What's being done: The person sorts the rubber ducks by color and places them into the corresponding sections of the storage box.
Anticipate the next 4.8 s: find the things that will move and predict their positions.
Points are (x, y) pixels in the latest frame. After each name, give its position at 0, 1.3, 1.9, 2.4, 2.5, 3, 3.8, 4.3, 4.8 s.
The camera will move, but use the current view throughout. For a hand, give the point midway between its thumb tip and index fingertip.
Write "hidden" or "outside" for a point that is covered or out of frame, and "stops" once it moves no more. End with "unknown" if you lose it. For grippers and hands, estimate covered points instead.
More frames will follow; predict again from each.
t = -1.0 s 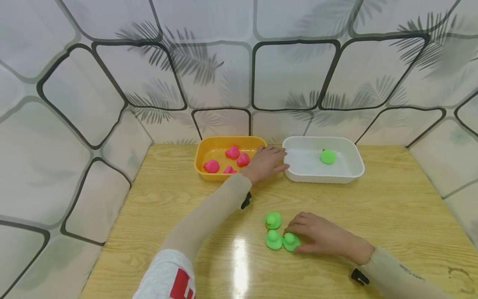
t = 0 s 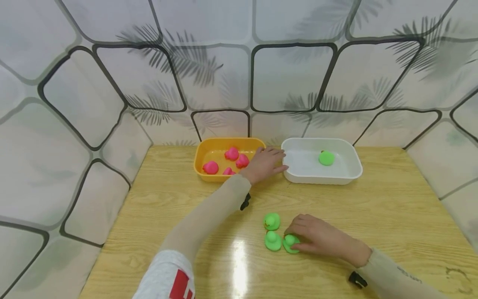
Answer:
green rubber duck: (291, 243) (307, 225) (312, 215) (314, 209) (315, 207) (318, 199) (323, 188) (328, 180) (329, 172)
right hand: (288, 242) (304, 222) (310, 213) (312, 207) (312, 205) (316, 197) (322, 187) (326, 179) (327, 172)

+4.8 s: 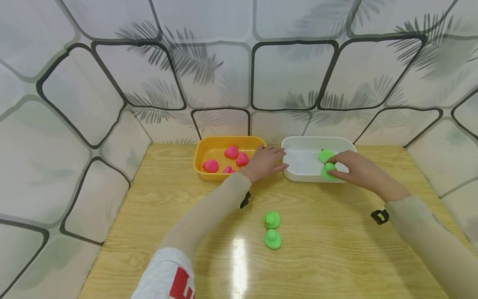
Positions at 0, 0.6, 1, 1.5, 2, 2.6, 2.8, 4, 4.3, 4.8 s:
green rubber duck: (329, 171) (327, 164) (328, 161) (330, 158) (330, 156) (309, 171) stops
right hand: (328, 170) (326, 163) (326, 160) (328, 157) (329, 155) (329, 155) (329, 158) (323, 175) (323, 179) (321, 187)

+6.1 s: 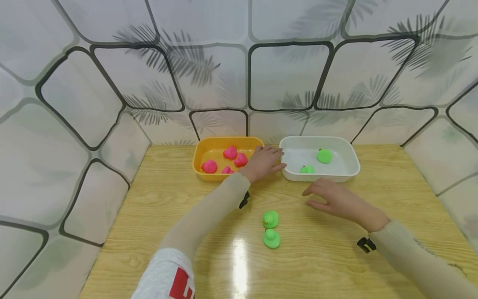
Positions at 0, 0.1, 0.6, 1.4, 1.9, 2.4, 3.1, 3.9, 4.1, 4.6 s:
green rubber duck: (272, 238) (272, 238) (272, 238) (272, 238) (272, 238) (272, 238) (273, 241) (282, 238) (285, 235) (294, 221)
right hand: (305, 200) (304, 201) (301, 207) (290, 216) (280, 225) (270, 233) (270, 239) (280, 233) (284, 230) (295, 216)

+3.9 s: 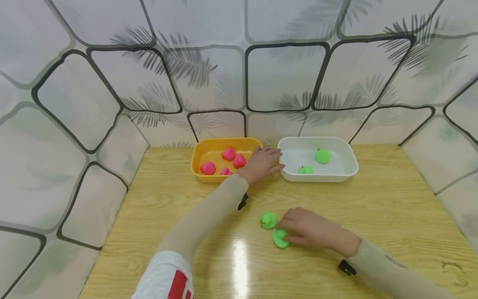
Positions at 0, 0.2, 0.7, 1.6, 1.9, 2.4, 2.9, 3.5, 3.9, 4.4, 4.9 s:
green rubber duck: (281, 238) (284, 235) (293, 221) (305, 203) (309, 198) (314, 185) (314, 189) (314, 191) (314, 192) (313, 178) (322, 155)
right hand: (279, 234) (283, 231) (293, 217) (306, 199) (310, 194) (316, 183) (320, 176) (316, 188) (317, 191) (318, 178) (326, 154)

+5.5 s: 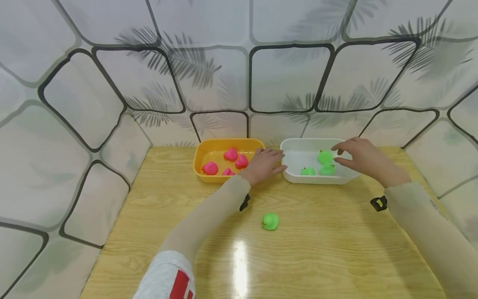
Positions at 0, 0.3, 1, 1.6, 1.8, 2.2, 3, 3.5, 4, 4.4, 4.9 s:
green rubber duck: (270, 222) (270, 222) (270, 222) (270, 222) (270, 222) (270, 222) (270, 222) (270, 223) (276, 225) (284, 224) (295, 217)
right hand: (333, 156) (329, 164) (311, 180) (299, 191) (296, 194) (291, 205) (276, 218) (267, 223) (272, 225) (279, 224) (290, 215)

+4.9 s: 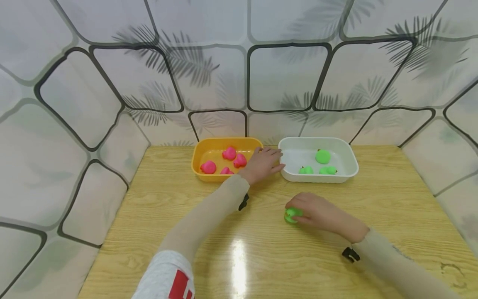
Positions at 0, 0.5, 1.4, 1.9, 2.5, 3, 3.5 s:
green rubber duck: (293, 215) (303, 203) (314, 172) (315, 156) (313, 149) (303, 154) (303, 154)
right hand: (288, 213) (300, 202) (310, 171) (312, 156) (310, 146) (309, 150) (313, 156)

